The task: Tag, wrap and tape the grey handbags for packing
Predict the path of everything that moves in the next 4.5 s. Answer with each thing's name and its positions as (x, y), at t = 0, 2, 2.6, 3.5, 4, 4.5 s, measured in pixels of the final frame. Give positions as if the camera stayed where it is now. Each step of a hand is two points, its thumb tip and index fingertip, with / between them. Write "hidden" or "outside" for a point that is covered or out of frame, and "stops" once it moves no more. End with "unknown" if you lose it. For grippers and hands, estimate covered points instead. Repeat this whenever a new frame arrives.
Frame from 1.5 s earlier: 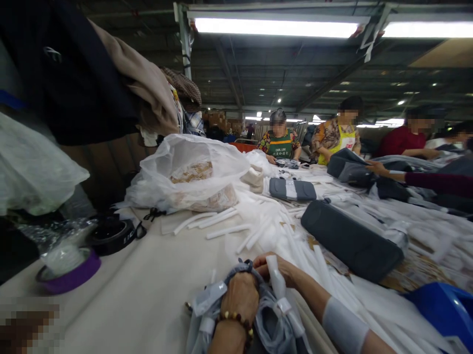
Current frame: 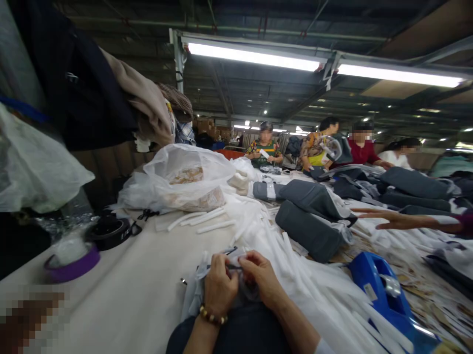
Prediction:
grey handbag: (233, 325) outside outside outside outside outside
translucent plastic wrapping strip: (234, 261) outside outside outside outside outside
left hand: (231, 273)/(234, 266) outside/(247, 350) outside outside/(240, 350) outside/(244, 351) outside/(247, 353)
right hand: (239, 259)/(241, 263) outside unknown

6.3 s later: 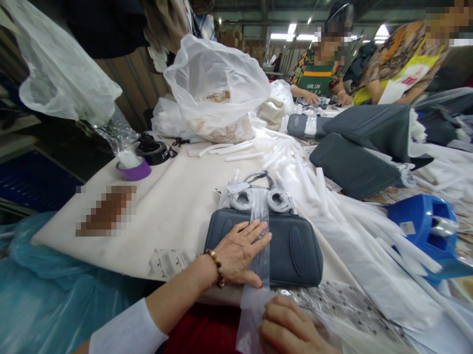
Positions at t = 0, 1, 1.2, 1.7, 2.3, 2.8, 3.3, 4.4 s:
translucent plastic wrapping strip: (259, 258) (262, 233) (262, 233) (261, 237) (261, 233) (262, 237) (261, 240) (261, 252)
left hand: (263, 285)/(270, 238) (248, 259)/(268, 225) (260, 264)/(268, 224) (252, 256)/(269, 226) (258, 299)/(259, 276) (240, 255)/(263, 234) (251, 239)/(262, 228) (255, 275)/(263, 238)
right hand: (271, 332)/(257, 329) (270, 253)/(265, 261) (271, 255)/(265, 262) (269, 255)/(265, 261) (272, 259)/(268, 269) (270, 261)/(268, 268) (270, 262)/(267, 271) (277, 289)/(266, 298)

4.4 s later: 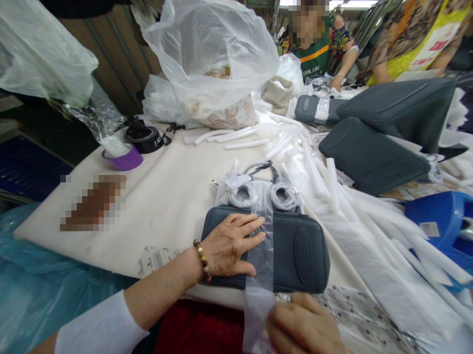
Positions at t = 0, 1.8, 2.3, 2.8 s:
grey handbag: (265, 244) hidden hidden (250, 236)
translucent plastic wrapping strip: (261, 256) hidden hidden (258, 228)
right hand: (280, 307)/(266, 314) outside outside outside

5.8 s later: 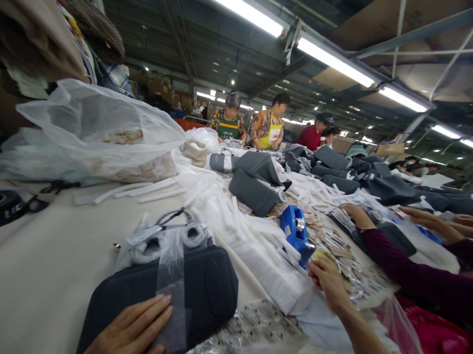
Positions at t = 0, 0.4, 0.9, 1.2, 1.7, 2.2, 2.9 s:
grey handbag: hidden (177, 301) (169, 298) (165, 301) (167, 300) (170, 298) (172, 298)
translucent plastic wrapping strip: hidden (168, 293) (148, 295) (141, 301) (140, 307) (148, 297) (151, 296)
piece of clear tape: (310, 258) (288, 280) (171, 297) (156, 292) (162, 283) (168, 289) hidden
right hand: (307, 262)/(311, 273) (283, 288)/(285, 295) (175, 302)/(186, 310) (170, 288)/(174, 293) (167, 281)/(173, 279) (169, 249)/(175, 240) (169, 295)/(155, 281)

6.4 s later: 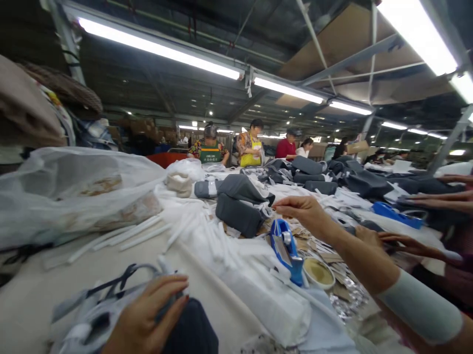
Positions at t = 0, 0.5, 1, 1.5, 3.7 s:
grey handbag: hidden outside outside outside (134, 338)
brown hang tag with string: (268, 225) (180, 326) outside outside (149, 260)
right hand: (276, 209)/(272, 210) (186, 272)/(182, 275) (174, 279)/(172, 281) (169, 281)/(167, 284) (157, 257)/(144, 260)

